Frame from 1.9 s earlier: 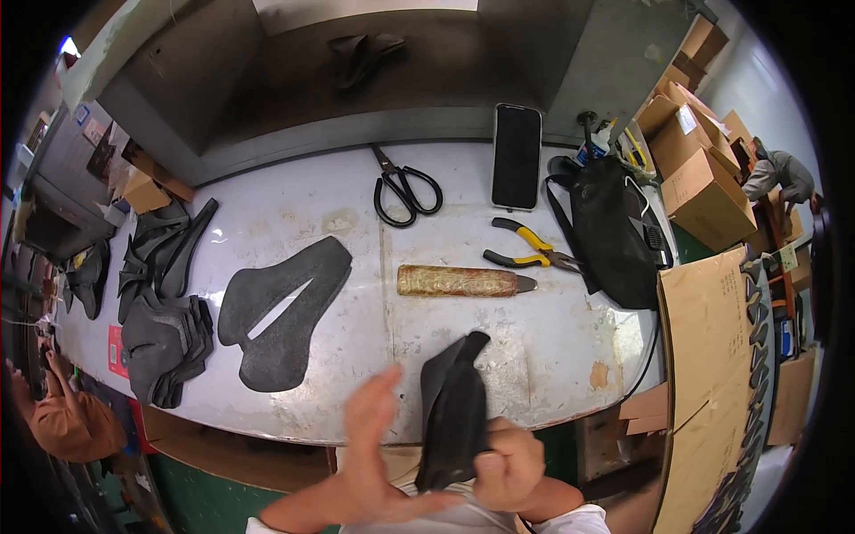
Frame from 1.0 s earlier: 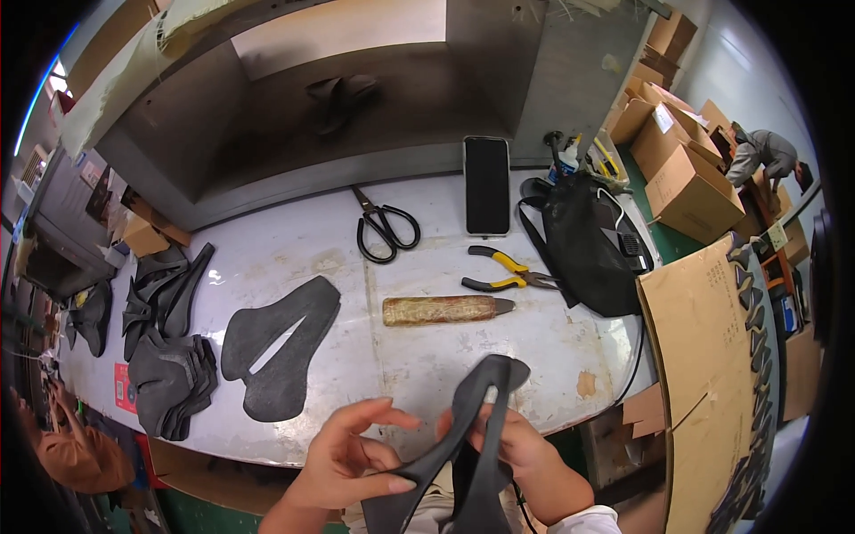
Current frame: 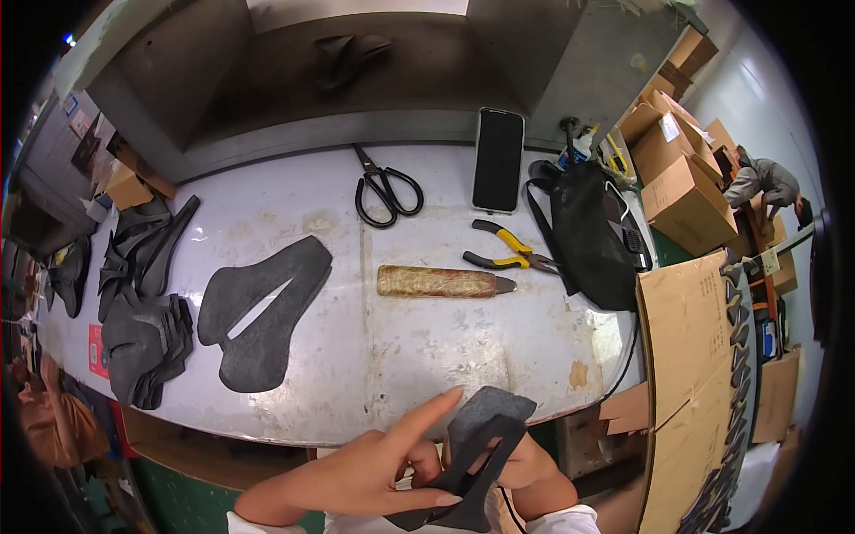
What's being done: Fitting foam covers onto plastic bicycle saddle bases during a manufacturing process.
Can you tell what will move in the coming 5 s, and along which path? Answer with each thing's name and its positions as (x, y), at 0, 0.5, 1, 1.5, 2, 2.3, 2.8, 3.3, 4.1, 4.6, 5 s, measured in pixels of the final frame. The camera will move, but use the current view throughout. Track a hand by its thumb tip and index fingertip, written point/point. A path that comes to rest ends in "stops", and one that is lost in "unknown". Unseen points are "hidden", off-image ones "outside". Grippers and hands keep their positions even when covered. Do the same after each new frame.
black bicycle saddle with foam cover: (470, 467) (466, 491) (459, 495) (467, 495) (469, 473) (464, 476) (481, 461) (480, 458) (460, 419) (460, 423) (435, 376)
left hand: (447, 498)/(449, 391) (419, 516)/(466, 444) (412, 509)/(459, 450) (424, 504)/(465, 460) (421, 485)/(448, 433) (421, 493)/(453, 447) (422, 490)/(444, 439) (425, 478)/(439, 432) (414, 446)/(407, 387) (429, 460)/(420, 402) (407, 418)/(379, 362)
right hand: (467, 460)/(456, 455) (473, 474)/(467, 473) (468, 455)/(468, 449) (471, 474)/(465, 467) (448, 478)/(455, 448) (451, 460)/(445, 456) (461, 484)/(456, 457) (441, 485)/(412, 452) (426, 486)/(410, 414) (437, 459)/(436, 387) (449, 454)/(437, 489)

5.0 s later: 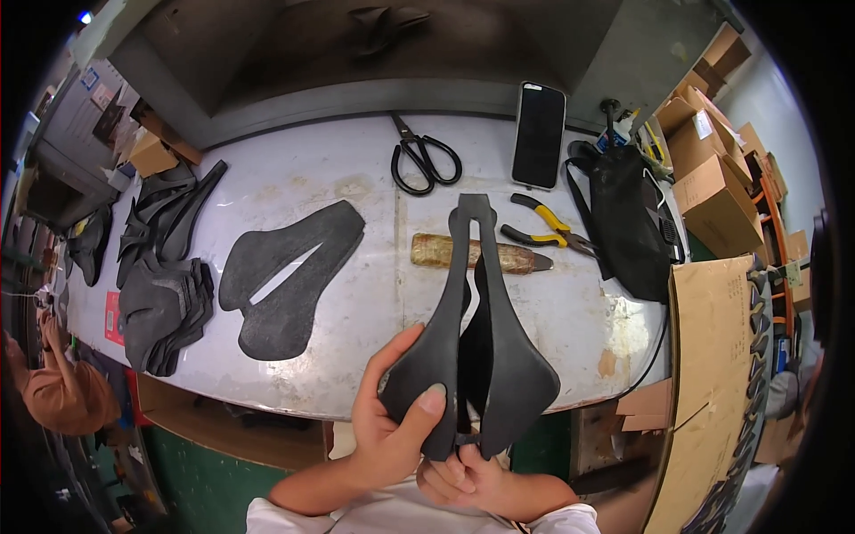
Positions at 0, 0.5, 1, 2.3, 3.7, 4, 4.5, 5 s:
black bicycle saddle with foam cover: (468, 350) (428, 332) (415, 313) (392, 390) (408, 406) (412, 421) (345, 426) (357, 425)
left hand: (437, 392)/(410, 330) (410, 392)/(361, 329) (405, 376)/(358, 319) (443, 435)/(427, 355) (441, 461)/(415, 377) (448, 495)/(458, 443) (376, 393)/(400, 399) (308, 368)/(412, 376)
right hand: (474, 434)/(457, 470) (464, 434)/(446, 467) (407, 496)/(427, 416) (449, 416)/(458, 403) (444, 404)/(468, 410) (444, 430)/(442, 439) (501, 407)/(442, 422) (430, 414)/(443, 422)

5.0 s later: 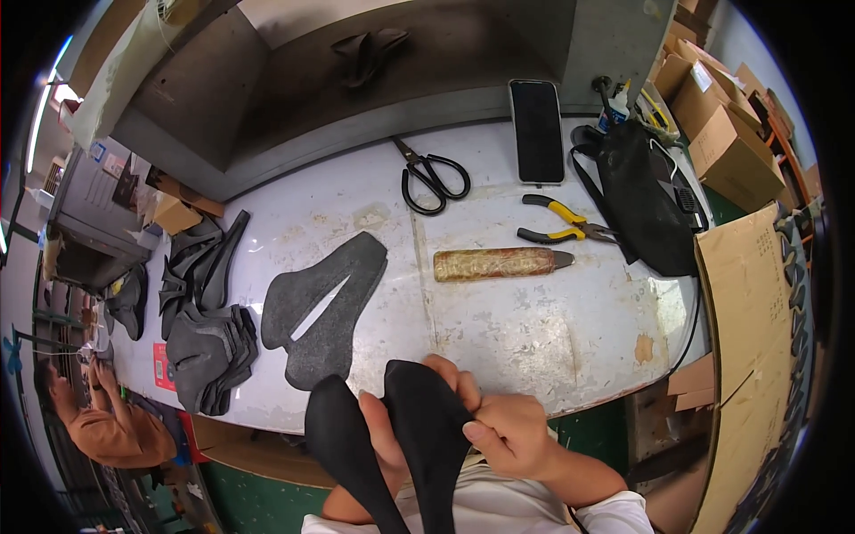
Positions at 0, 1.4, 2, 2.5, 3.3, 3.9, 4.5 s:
black bicycle saddle with foam cover: (401, 441) (458, 462) (441, 438) (455, 382) (370, 353) (482, 451) (474, 458)
left hand: (350, 393)/(449, 390) (456, 417)/(470, 402) (431, 397)/(453, 408) (455, 480)/(491, 432) (426, 418)/(427, 375) (447, 415)/(461, 420) (478, 408)/(476, 415)
right hand: (469, 423)/(484, 429) (482, 394)/(496, 402) (489, 454)/(493, 465) (495, 436)/(489, 434) (483, 435)/(516, 418) (496, 401)/(511, 365) (493, 409)/(512, 375)

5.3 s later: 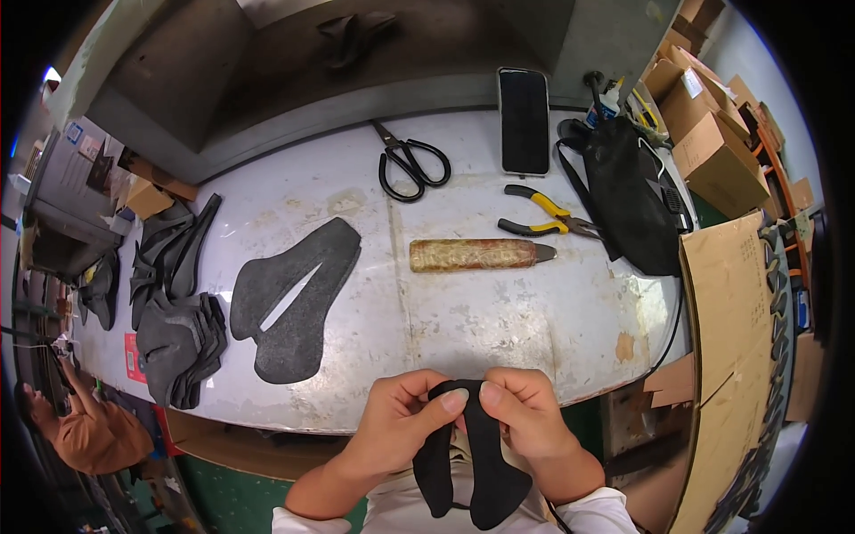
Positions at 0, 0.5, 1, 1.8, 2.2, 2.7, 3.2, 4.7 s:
black bicycle saddle with foam cover: (470, 457) (464, 427) (258, 67) (250, 85) stops
black bicycle saddle with foam cover: (355, 37) (355, 37) (355, 37) (308, 181) (450, 440) (453, 475) (454, 461) (426, 449)
left hand: (456, 396)/(465, 400) (431, 361)/(431, 344) (284, 90)/(276, 81) (288, 201)/(210, 170) (467, 425)/(466, 399) (464, 458)/(456, 452) (440, 446)/(442, 427) (387, 393)/(391, 380)
right hand: (483, 384)/(491, 418) (549, 358)/(532, 387) (537, 373)/(537, 389) (533, 363)/(533, 380) (473, 411)/(491, 394) (454, 417)/(474, 441) (452, 420)/(457, 433) (448, 482)/(476, 481)

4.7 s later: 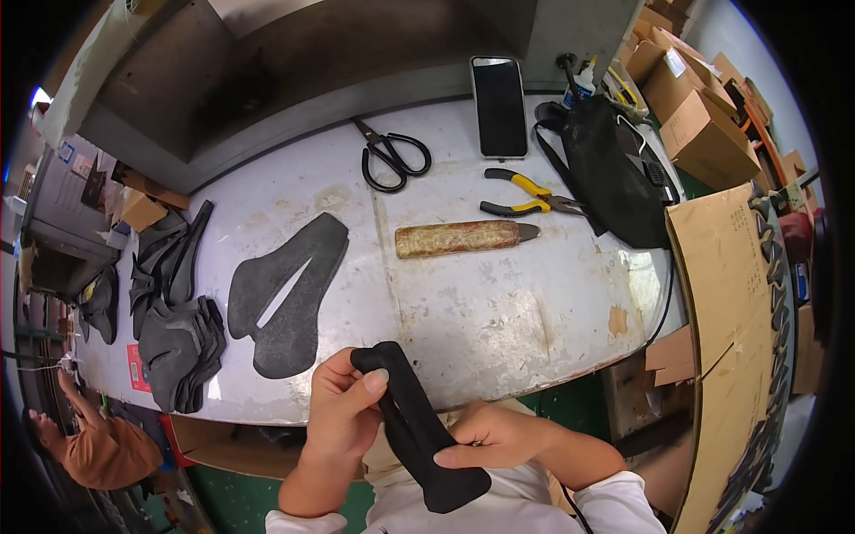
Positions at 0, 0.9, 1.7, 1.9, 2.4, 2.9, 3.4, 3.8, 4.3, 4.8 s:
black bicycle saddle with foam cover: (418, 430) (439, 430) (407, 460) (402, 465) (369, 433) (365, 430) (405, 388) (343, 394) (357, 430) (366, 456)
left hand: (377, 376)/(380, 364) (425, 398)/(426, 385) (438, 414)/(424, 427) (437, 401)/(433, 425) (405, 402)/(408, 408) (387, 378)/(377, 374) (475, 449)/(477, 443) (437, 429)/(432, 406) (406, 443)/(409, 404) (422, 461)/(424, 422)
right hand: (445, 465)/(474, 464) (433, 427)/(443, 411) (468, 398)/(453, 387) (473, 387)/(455, 382) (446, 430)/(440, 387) (446, 423)/(415, 384) (457, 398)/(431, 363) (467, 383)/(501, 312) (442, 419)/(449, 395) (438, 400)/(455, 432)

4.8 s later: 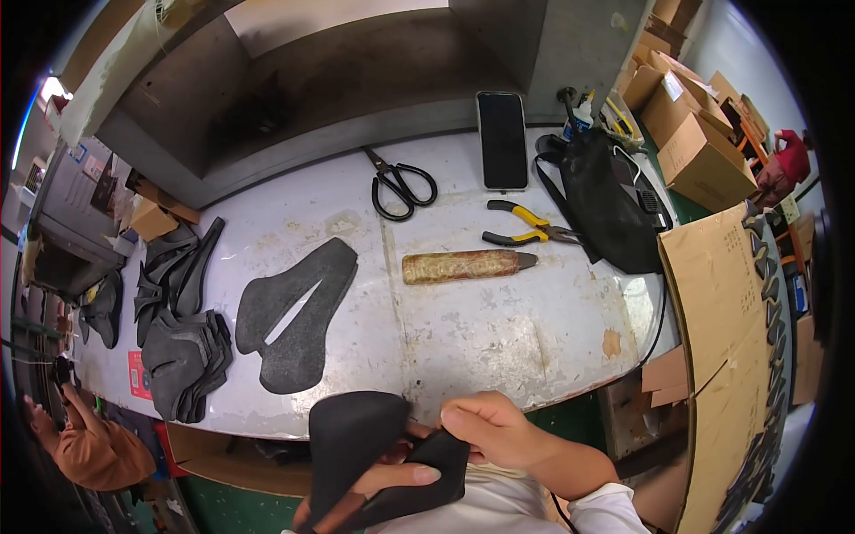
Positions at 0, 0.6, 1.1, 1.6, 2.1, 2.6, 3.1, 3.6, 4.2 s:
black bicycle saddle with foam cover: (381, 461) (410, 449) (401, 431) (431, 431) (421, 411) (481, 414) (470, 423) (458, 449) (462, 429)
left hand: (428, 472)/(431, 436) (436, 434)/(442, 415) (428, 401)/(443, 401) (425, 404)/(442, 389) (389, 399)/(385, 403) (457, 423)/(440, 425) (437, 401)/(439, 415) (423, 412)/(436, 435) (437, 411)/(437, 430)
right hand: (446, 414)/(461, 444) (467, 401)/(472, 425) (470, 406)/(467, 431) (506, 396)/(489, 414) (512, 413)/(523, 380) (462, 442)/(477, 393) (471, 435)/(469, 400) (472, 432)/(470, 368) (468, 423)/(481, 344)

